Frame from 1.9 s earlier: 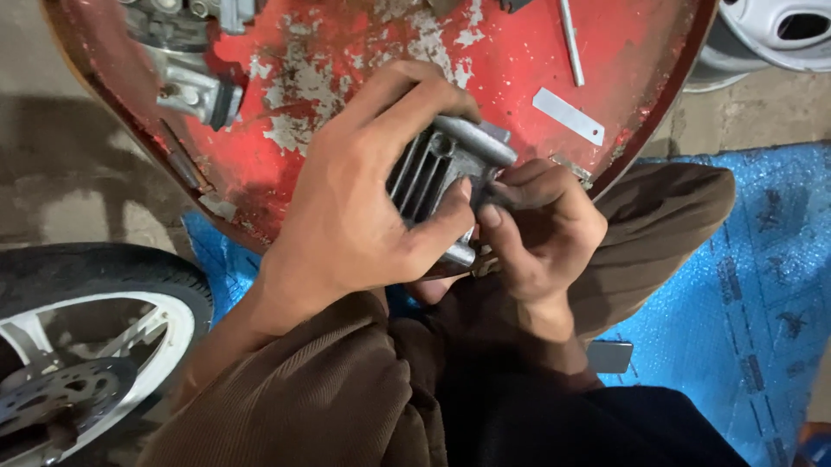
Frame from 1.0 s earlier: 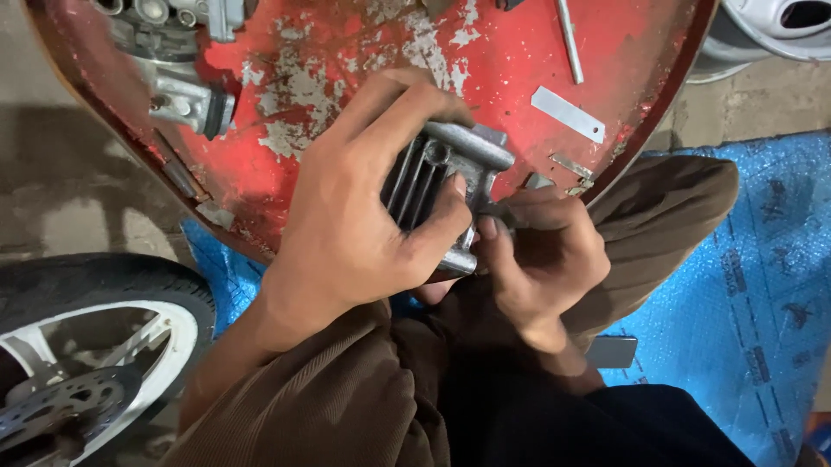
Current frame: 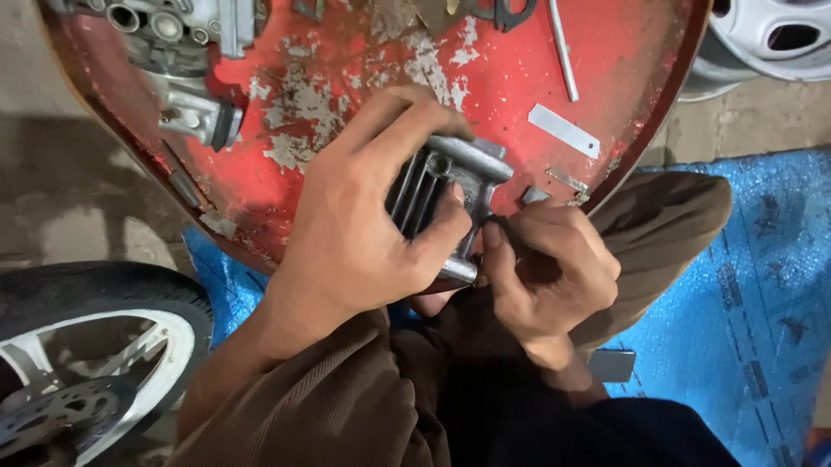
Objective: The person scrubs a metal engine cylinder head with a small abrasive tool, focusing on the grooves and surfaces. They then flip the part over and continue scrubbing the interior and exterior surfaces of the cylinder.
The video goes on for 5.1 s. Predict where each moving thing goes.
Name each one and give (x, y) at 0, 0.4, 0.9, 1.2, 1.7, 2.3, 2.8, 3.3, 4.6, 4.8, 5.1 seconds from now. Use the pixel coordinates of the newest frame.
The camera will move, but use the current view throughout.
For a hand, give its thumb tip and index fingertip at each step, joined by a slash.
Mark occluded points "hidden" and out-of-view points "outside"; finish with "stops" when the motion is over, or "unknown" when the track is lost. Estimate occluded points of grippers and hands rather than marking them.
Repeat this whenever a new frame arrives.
small folded gray sandpaper piece: (493, 222) (491, 227) (489, 207) (493, 212) (516, 202) (490, 215) (489, 214) (475, 234) (470, 245) (465, 248) (498, 224)
right hand: (492, 231)/(512, 228) (486, 242)/(505, 229) (485, 220)/(502, 210) (485, 221)/(505, 214) (520, 207)/(530, 186) (487, 224)/(501, 209) (483, 228)/(500, 201) (483, 225)/(480, 229) (484, 229)/(485, 249) (491, 265)/(478, 244) (516, 236)/(507, 233)

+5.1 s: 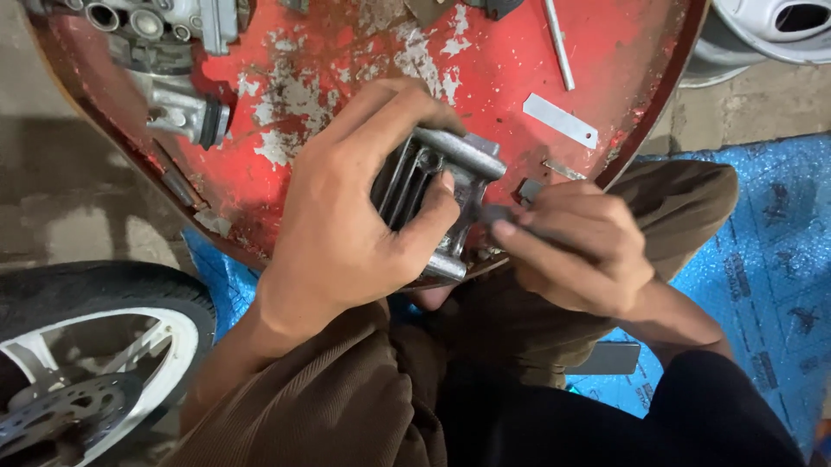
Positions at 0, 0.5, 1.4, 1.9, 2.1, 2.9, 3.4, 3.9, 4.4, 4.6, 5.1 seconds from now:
small folded gray sandpaper piece: (493, 215) (468, 233) (504, 210) (504, 199) (487, 206) (486, 206) (491, 198) (485, 202) (495, 208) (492, 206) (473, 208)
right hand: (512, 227)/(502, 224) (479, 237)/(477, 227) (502, 218)/(516, 208) (509, 197)/(519, 194) (493, 213)/(498, 197) (494, 215)/(500, 197) (500, 211)/(506, 194) (494, 212)/(496, 196) (498, 218)/(504, 203) (497, 210)/(502, 200) (475, 223)/(486, 202)

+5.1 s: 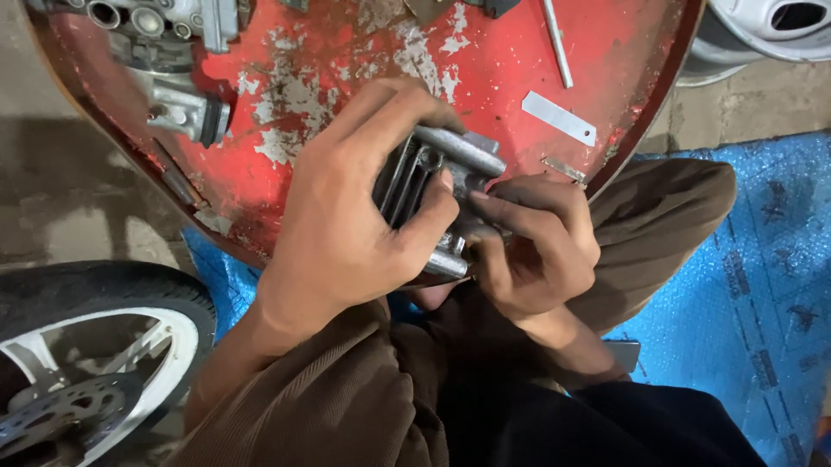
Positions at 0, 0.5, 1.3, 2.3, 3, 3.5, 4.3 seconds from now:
small folded gray sandpaper piece: (470, 208) (495, 244) (483, 215) (482, 202) (474, 219) (550, 200) (519, 180)
right hand: (473, 222)/(483, 202) (501, 239)/(504, 235) (479, 223)/(496, 217) (499, 206)/(491, 204) (472, 232)/(475, 210) (553, 199)/(553, 198) (511, 196)/(520, 180)

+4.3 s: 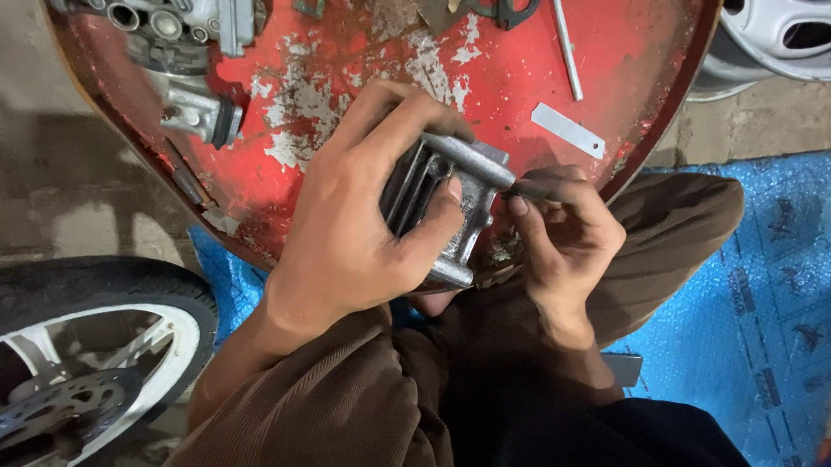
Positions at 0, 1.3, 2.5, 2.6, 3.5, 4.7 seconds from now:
small folded gray sandpaper piece: (522, 189) (484, 235) hidden hidden hidden hidden
right hand: (513, 205)/(523, 190) (498, 237)/(486, 228) (495, 241)/(488, 214) (489, 255)/(483, 223) (492, 245)/(484, 221) (495, 263)/(484, 242)

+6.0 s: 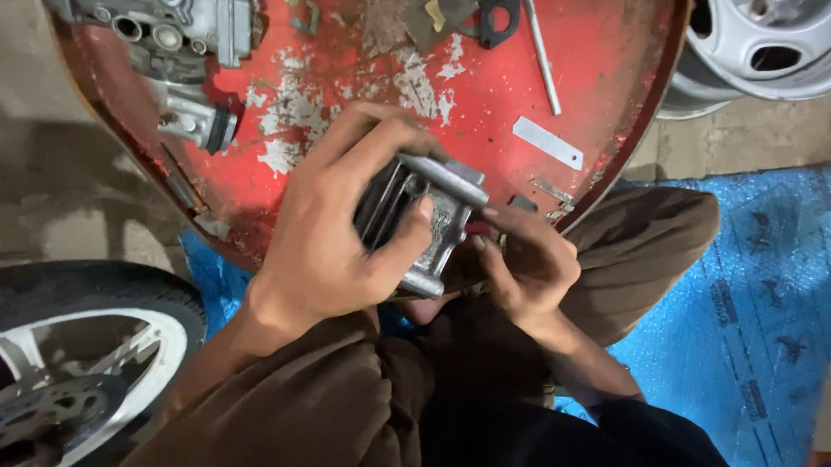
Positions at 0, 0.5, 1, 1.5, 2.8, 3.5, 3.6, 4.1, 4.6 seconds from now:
finned metal engine cylinder: (413, 218) (387, 255) (386, 251) (383, 254) (387, 255) (407, 106) (404, 98) (401, 135) (403, 147)
small folded gray sandpaper piece: (480, 230) hidden hidden hidden hidden (488, 78) (484, 81) (481, 112) (493, 110)
left hand: (424, 212)/(437, 154) (385, 289)/(399, 240) (379, 297)/(388, 260) (378, 299)/(386, 258) (386, 306)/(398, 272) (455, 199)/(409, 114) (444, 204)/(399, 115) (421, 245)/(341, 140) (428, 240)/(332, 159)
right hand: (477, 242)/(492, 214) (458, 253)/(448, 238) (462, 247)/(449, 238) (471, 246)/(451, 236) (458, 249)/(448, 240) (500, 90)/(483, 84) (501, 93)/(484, 90) (491, 126)/(481, 118) (497, 109)/(504, 83)

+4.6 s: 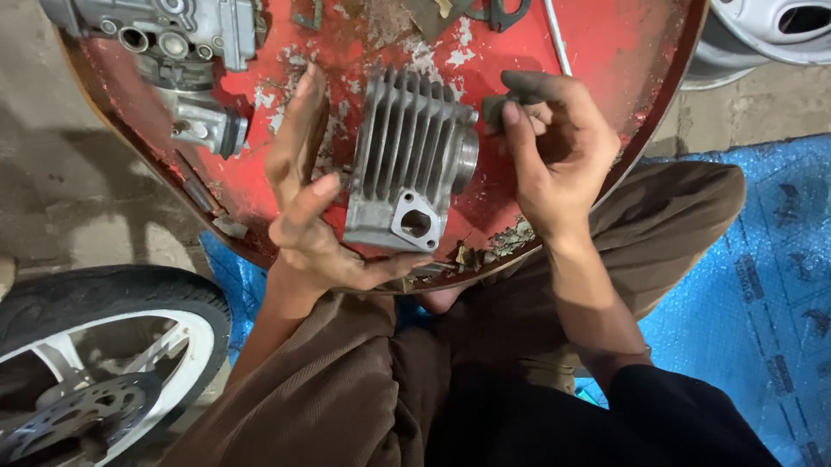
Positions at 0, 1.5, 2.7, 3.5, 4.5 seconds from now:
finned metal engine cylinder: (408, 158) (359, 177) (397, 123) (404, 96) (391, 75)
small folded gray sandpaper piece: (500, 110) (504, 107) hidden hidden (524, 92)
left hand: (438, 248)/(335, 180) (410, 216)/(285, 113) (425, 209)/(305, 57) (270, 108)/(420, 13) (265, 93)/(365, 14)
right hand: (503, 108)/(510, 82) (508, 110)/(515, 104) (504, 122)/(529, 104) (535, 94)/(534, 98) (534, 100)/(539, 97)

